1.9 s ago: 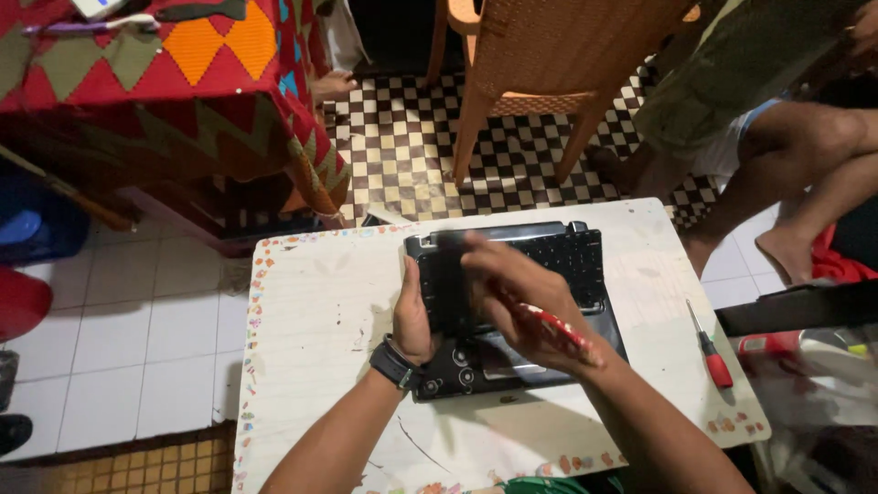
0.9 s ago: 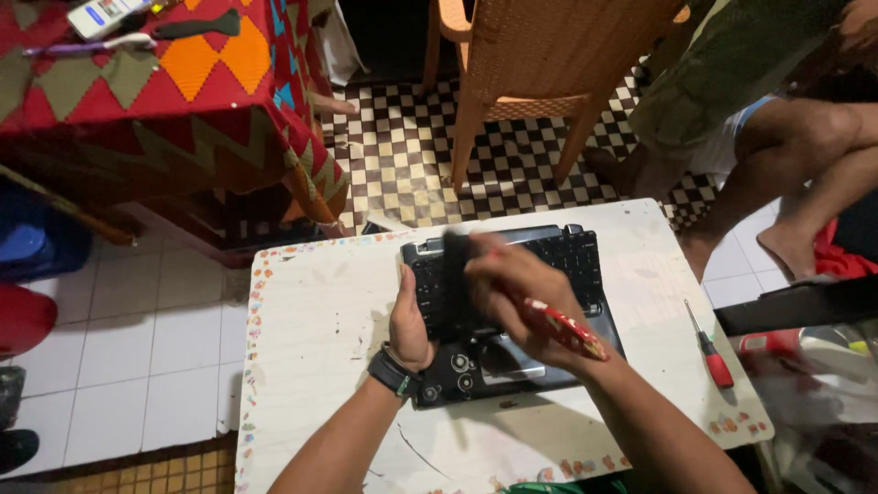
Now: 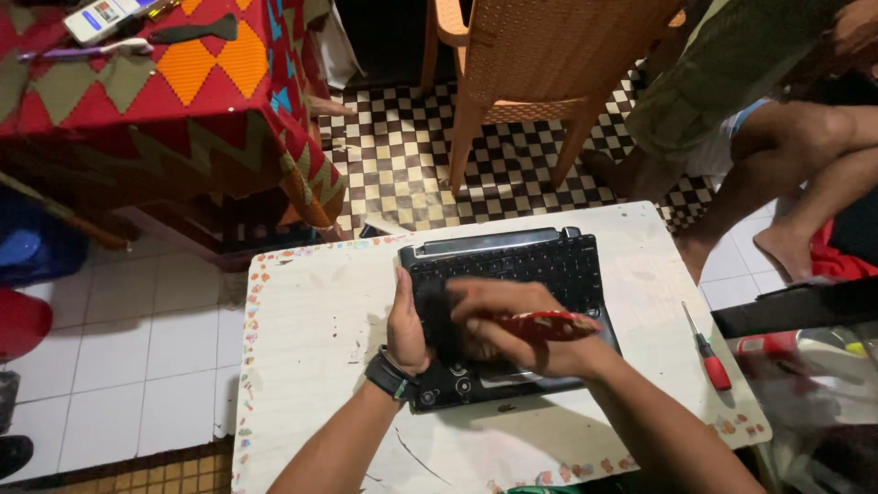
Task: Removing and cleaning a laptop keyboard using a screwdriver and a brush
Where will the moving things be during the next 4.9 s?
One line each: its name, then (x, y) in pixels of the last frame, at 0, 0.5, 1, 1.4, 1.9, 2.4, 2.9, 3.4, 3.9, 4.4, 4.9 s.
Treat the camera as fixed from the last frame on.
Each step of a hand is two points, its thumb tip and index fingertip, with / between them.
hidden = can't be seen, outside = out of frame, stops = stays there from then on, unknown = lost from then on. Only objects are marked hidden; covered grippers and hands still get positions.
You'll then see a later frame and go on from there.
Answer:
red-handled paintbrush: (505, 322) (520, 309) (516, 298) (533, 313) (614, 302) (581, 336) (591, 312) (595, 308) (612, 298) (538, 329) (525, 354)
black laptop keyboard: (505, 279) (506, 288) (503, 288) (505, 284) (497, 289) (500, 290) (510, 295) (503, 297) stops
left hand: (384, 276)/(418, 264) (387, 274)/(421, 260) (390, 276)/(414, 262) (385, 276)/(410, 261) (397, 280)/(414, 267) (407, 276)/(408, 262) (411, 280)/(417, 268) (398, 284)/(419, 277) (404, 291)/(417, 280) (404, 288)/(412, 273) (393, 289)/(412, 281)
right hand: (476, 325)/(455, 325) (475, 308)/(454, 299) (479, 292)/(462, 277) (491, 314)/(475, 308) (579, 276)/(571, 266) (542, 327)/(525, 313) (549, 305)/(552, 267) (562, 308)/(553, 266) (577, 287)/(576, 261) (518, 328)/(506, 302) (520, 362)/(491, 323)

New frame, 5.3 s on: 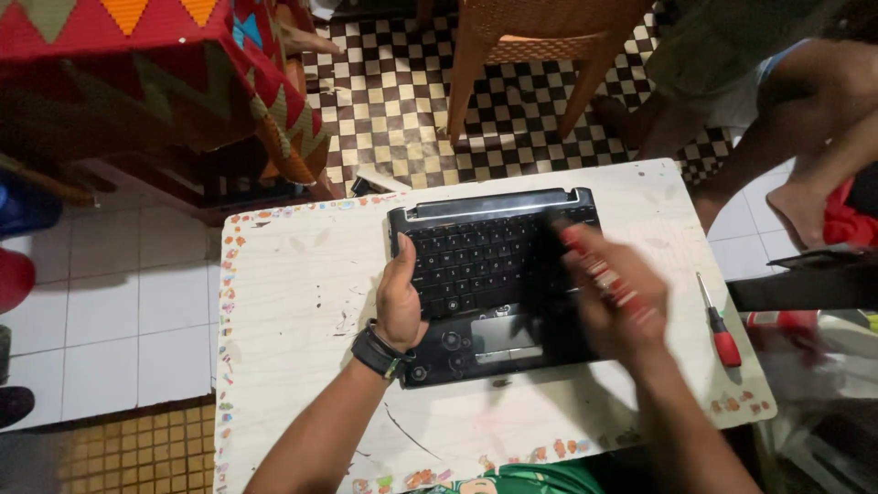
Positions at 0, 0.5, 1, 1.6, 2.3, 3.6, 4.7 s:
red-handled paintbrush: (595, 269) (654, 248) (670, 260) (583, 276) (573, 279) (537, 276) (550, 240)
left hand: (390, 249)/(412, 240) (412, 272)/(408, 244) (412, 272)/(405, 244) (415, 268)/(413, 247) (414, 251)/(435, 254) (466, 321)/(459, 266) (465, 327)/(460, 271)
right hand: (574, 261)/(574, 236) (624, 231)/(631, 219) (616, 240)/(628, 226) (551, 265)/(556, 241) (543, 274)/(541, 250) (527, 289)/(518, 273) (534, 243)/(534, 220)

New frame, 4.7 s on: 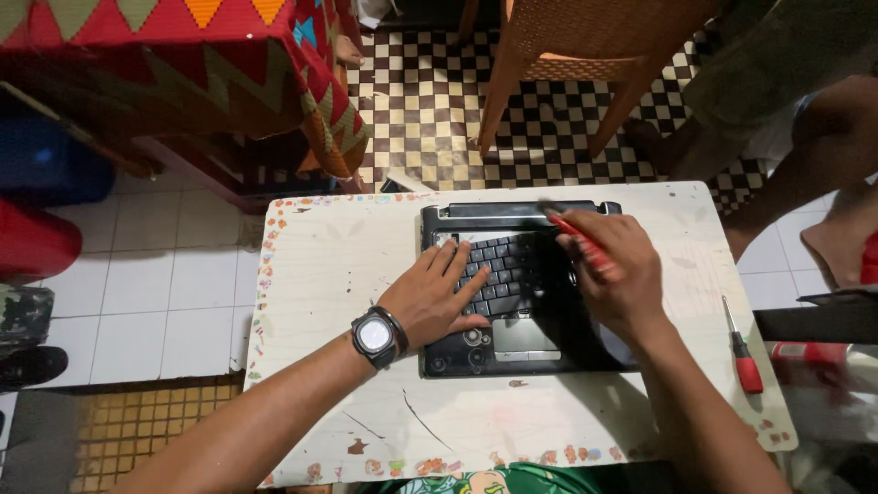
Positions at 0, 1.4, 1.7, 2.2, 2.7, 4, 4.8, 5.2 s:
red-handled paintbrush: (579, 243) (546, 270) (531, 271) (566, 235) (537, 268) (553, 255) (539, 265) (549, 250)
right hand: (563, 244)/(564, 222) (522, 292)/(533, 293) (531, 297)/(531, 293) (551, 262)/(557, 261) (560, 288)/(538, 246) (558, 267)/(553, 249) (515, 284)/(526, 292) (544, 271)/(552, 274)

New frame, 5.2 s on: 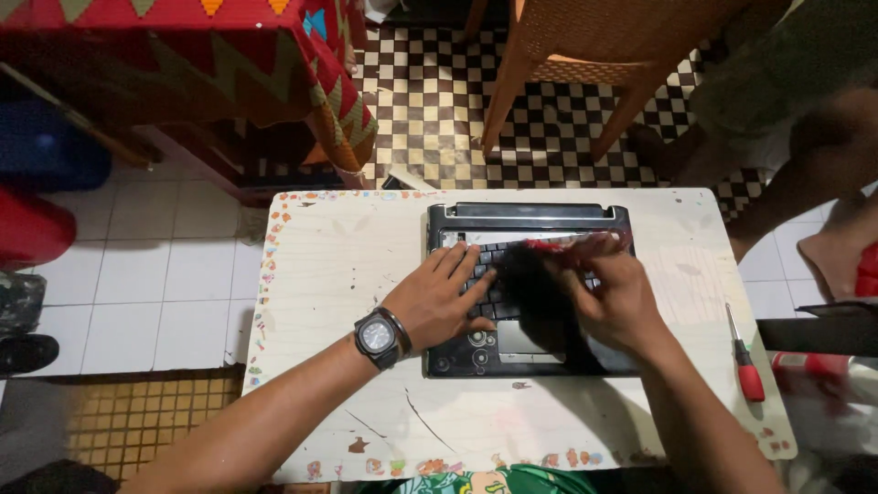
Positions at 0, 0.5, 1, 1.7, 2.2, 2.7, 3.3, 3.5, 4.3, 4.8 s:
red-handled paintbrush: (560, 251) (541, 273) (564, 239) (597, 258) (535, 324) (571, 327) (580, 310) (600, 287) (543, 323) (518, 324)
black laptop keyboard: (527, 277) (524, 281) (517, 285) (514, 273) (516, 263) (517, 258) (523, 268) (540, 274) (517, 265) (519, 265)
left hand: (496, 326)/(492, 272) (490, 333)/(460, 241) (479, 352)/(447, 264) (482, 330)/(450, 258) (447, 272)/(448, 260) (437, 268)/(438, 252) (443, 275)/(445, 260) (448, 282)/(453, 267) (423, 265)/(453, 250) (403, 257)/(456, 246)
right hand: (554, 272)/(562, 275) (538, 287)/(551, 298) (554, 259)/(560, 270) (558, 272)/(554, 296) (509, 339)/(493, 316) (567, 329)/(549, 301) (560, 324)/(559, 308) (561, 312)/(549, 305) (520, 321)/(513, 297) (489, 338)/(482, 307)

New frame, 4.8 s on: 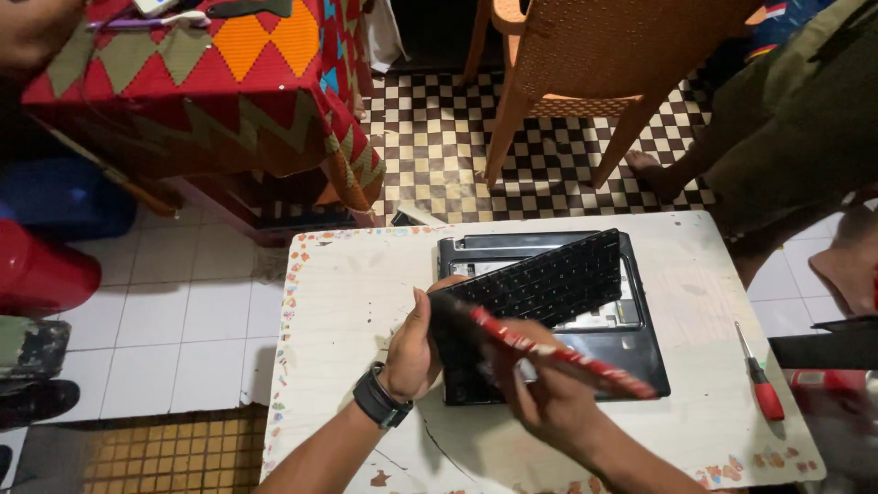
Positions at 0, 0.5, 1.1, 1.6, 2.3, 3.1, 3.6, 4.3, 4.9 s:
red-handled paintbrush: (528, 349) (515, 353) (578, 308) (520, 321) (661, 283) (650, 291) (572, 337) (617, 332) (528, 348)
black laptop keyboard: (527, 292) (531, 296) (532, 307) (525, 297) (513, 295) (506, 288) (494, 287) (485, 281) (494, 290)
left hand: (417, 289)/(466, 277) (421, 288)/(471, 275) (423, 288)/(474, 279) (418, 283)/(467, 274) (409, 278)/(458, 265) (388, 276)/(434, 265) (383, 275)/(431, 262) (373, 277)/(417, 258) (387, 278)/(432, 265)
right hand: (501, 363)/(493, 334) (500, 379)/(489, 346) (536, 311)/(532, 302) (499, 343)/(504, 360) (626, 269)/(627, 297) (623, 292)/(628, 272) (555, 354)/(548, 330) (584, 331)/(587, 330) (529, 354)/(511, 346)

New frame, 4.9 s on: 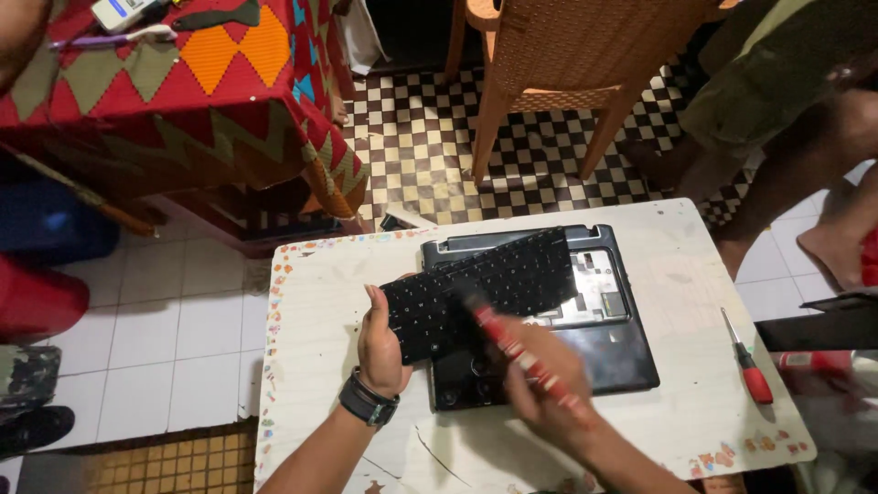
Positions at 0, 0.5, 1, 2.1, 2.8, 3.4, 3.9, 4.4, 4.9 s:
red-handled paintbrush: (513, 350) (464, 378) (463, 383) (544, 349) (654, 296) (607, 315) (658, 309) (582, 324) (676, 298)
left hand: (368, 286)/(415, 271) (376, 297)/(385, 289) (376, 296)/(426, 283) (377, 288)/(419, 273) (376, 313)/(366, 290) (362, 283)/(377, 279) (363, 282)/(409, 272) (369, 282)/(416, 269) (365, 284)/(402, 273)
right hand: (515, 355)/(496, 349) (469, 377)/(453, 354) (469, 393)/(447, 362) (557, 335)/(568, 331) (621, 289)/(624, 279) (573, 324)/(568, 311) (622, 297)/(617, 304) (555, 332)/(565, 324) (632, 289)/(634, 282)

